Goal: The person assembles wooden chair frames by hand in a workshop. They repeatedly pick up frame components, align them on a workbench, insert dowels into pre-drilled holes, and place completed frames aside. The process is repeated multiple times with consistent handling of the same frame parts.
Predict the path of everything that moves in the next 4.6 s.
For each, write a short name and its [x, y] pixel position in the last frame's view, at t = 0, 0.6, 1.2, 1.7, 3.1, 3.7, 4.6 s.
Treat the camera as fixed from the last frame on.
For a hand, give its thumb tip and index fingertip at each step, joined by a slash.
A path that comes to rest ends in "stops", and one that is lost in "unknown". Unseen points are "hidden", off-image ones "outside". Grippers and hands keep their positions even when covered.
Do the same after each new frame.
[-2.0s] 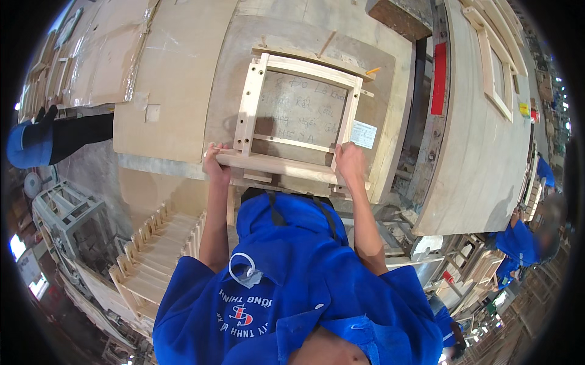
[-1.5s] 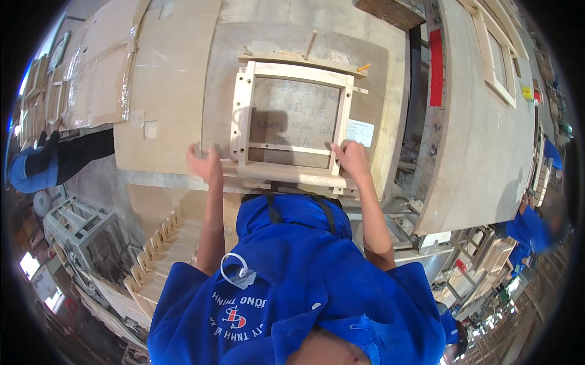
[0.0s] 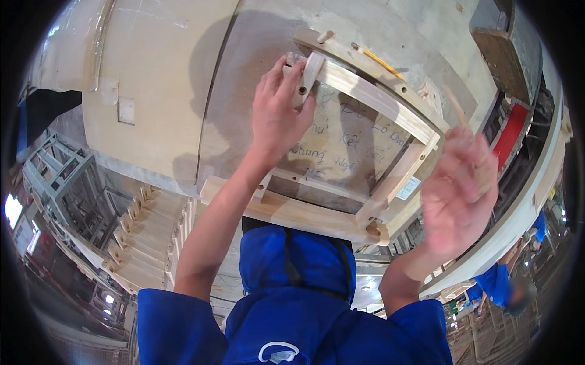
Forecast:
wooden chair side frame: [334, 151] [339, 151] [348, 154] [341, 152] [346, 158] [342, 158] [342, 153]
thin wooden dowel rod: [463, 123] [338, 144] [315, 126] [318, 127] [325, 153] [386, 157] [378, 159]
right hand: [471, 149]/[460, 133] [332, 179]/[326, 180] [310, 139]/[300, 138] [313, 139]/[303, 135] [317, 176]/[308, 180] [374, 181]/[365, 182] [363, 185]/[366, 196]

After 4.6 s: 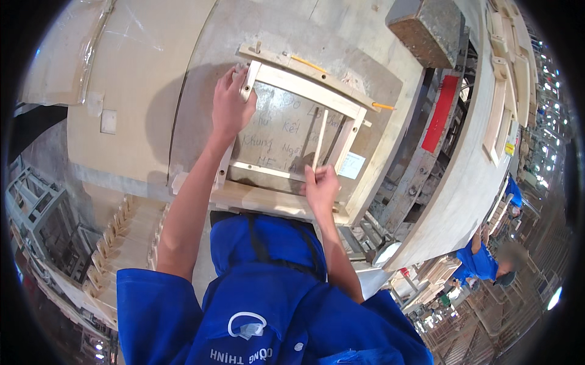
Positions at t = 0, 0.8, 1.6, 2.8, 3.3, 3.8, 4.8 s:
wooden chair side frame: [285, 139] [282, 137] [160, 39] [151, 29] hidden hidden hidden
thin wooden dowel rod: [320, 142] [345, 72] [345, 72] [345, 72] [345, 72] hidden hidden
left hand: [251, 92]/[245, 69] [276, 213]/[270, 181] [231, 134]/[215, 107] [176, 34]/[159, 18] [456, 229]/[479, 227] [407, 228]/[429, 220] [408, 235]/[428, 222]
right hand: [310, 165]/[315, 175] [380, 55]/[399, 51] [406, 235]/[403, 232] [357, 284]/[356, 281] [339, 287]/[337, 285] [290, 286]/[287, 285] [263, 275]/[258, 273]

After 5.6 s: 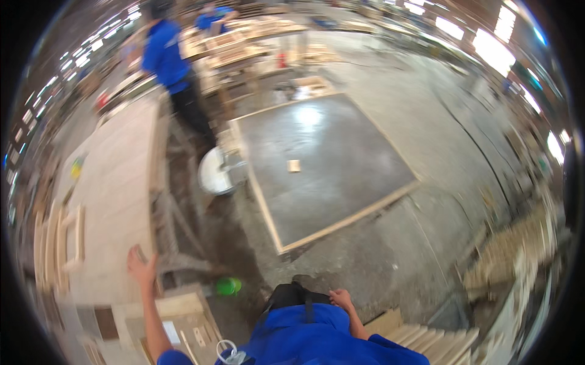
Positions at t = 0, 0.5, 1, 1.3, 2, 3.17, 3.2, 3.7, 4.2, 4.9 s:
right hand: [330, 293]/[330, 296] [326, 293]/[328, 298] [333, 306]/[331, 313] [335, 305]/[333, 310] [333, 301]/[333, 307] [327, 298]/[328, 302] [327, 298]/[329, 302] [325, 298]/[328, 301] [328, 298]/[330, 301] [330, 300]/[334, 302]

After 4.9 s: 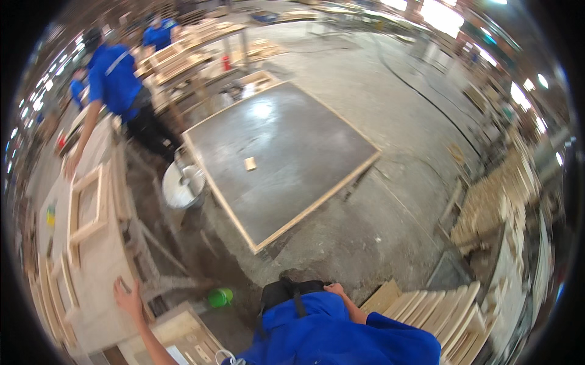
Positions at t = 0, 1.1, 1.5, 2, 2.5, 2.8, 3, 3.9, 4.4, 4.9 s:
wooden chair side frame: [87, 206] [79, 209] [107, 226] [202, 284] [233, 281] [192, 258] [178, 241] [244, 201] [234, 179] [279, 190]
left hand: [135, 284]/[118, 279] [146, 277]/[121, 270] [127, 275]/[101, 277] [204, 288]/[205, 270] [196, 280]/[214, 255] [98, 228]/[156, 182] [56, 182]/[115, 132] [84, 116]/[169, 78] [255, 169]/[252, 150] [231, 230]/[245, 224]
right hand: [322, 287]/[327, 289] [97, 226]/[97, 213] [139, 258]/[134, 247] [253, 283]/[244, 270] [314, 296]/[308, 285] [257, 287]/[252, 269] [247, 281]/[242, 260] [249, 276]/[237, 250] [268, 222]/[265, 202] [303, 231]/[303, 216]

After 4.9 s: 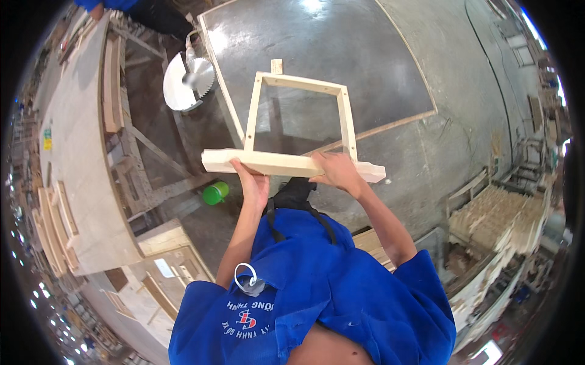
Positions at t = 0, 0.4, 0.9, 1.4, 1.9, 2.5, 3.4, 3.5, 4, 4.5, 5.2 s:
wooden chair side frame: [298, 125] [312, 125] [310, 126] [308, 124] [308, 124] [306, 126] [308, 121] [307, 122] [309, 122] [311, 125] [307, 118]
small wooden block: [277, 67] [277, 67] [277, 67] [277, 67] [277, 67] [277, 67] [277, 67] [277, 67] [277, 67] [274, 67] [255, 98]
left hand: [228, 161]/[247, 150] [265, 174]/[285, 173] [277, 165]/[299, 169] [300, 154]/[324, 159] [303, 154]/[323, 153] [259, 176]/[266, 164] [298, 165]/[275, 150] [303, 169]/[279, 156] [306, 170]/[281, 162] [278, 71]/[270, 60] [286, 138]/[263, 138]
right hand: [312, 180]/[319, 161] [344, 162]/[338, 153] [341, 163]/[333, 153] [347, 136]/[347, 128] [357, 131]/[357, 126] [367, 133]/[358, 141] [331, 92]/[333, 77] [332, 94]/[333, 79] [332, 96]/[334, 78] [338, 103]/[339, 82] [328, 63]/[337, 57]

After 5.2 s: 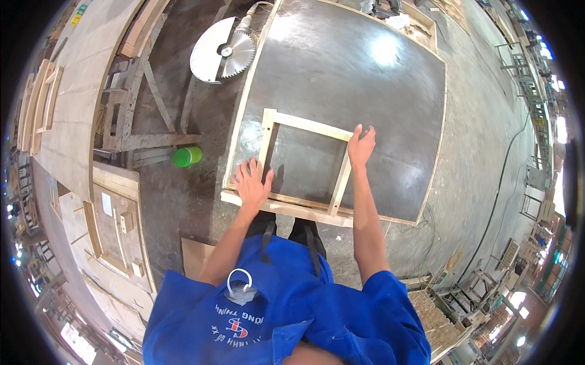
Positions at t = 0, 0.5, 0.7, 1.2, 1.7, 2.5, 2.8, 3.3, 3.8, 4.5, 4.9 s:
wooden chair side frame: [302, 167] [303, 166] [302, 169] [301, 169] [302, 170] [301, 169] [303, 173] [309, 191] [138, 246] [115, 238] [116, 235]
small wooden block: [269, 118] [269, 118] [269, 118] [269, 96] [276, 83] [276, 83] [276, 83] [276, 83] hidden hidden hidden
left hand: [271, 172]/[252, 158] [268, 183]/[254, 173] [267, 180]/[253, 169] [252, 96]/[264, 99] [268, 126]/[263, 126] [273, 140]/[252, 126] [300, 179]/[283, 152] [304, 229]/[301, 214] [132, 304]/[125, 275] [140, 275]/[142, 274] [146, 276]/[147, 276]
right hand: [358, 128]/[371, 126] [357, 124]/[368, 123] [357, 124]/[368, 124] [345, 152]/[353, 153] [355, 140]/[354, 145] [347, 170]/[347, 174] [356, 174]/[353, 176] [329, 240]/[324, 239] [197, 246]/[201, 237] [110, 215]/[109, 208] [112, 216]/[112, 210]

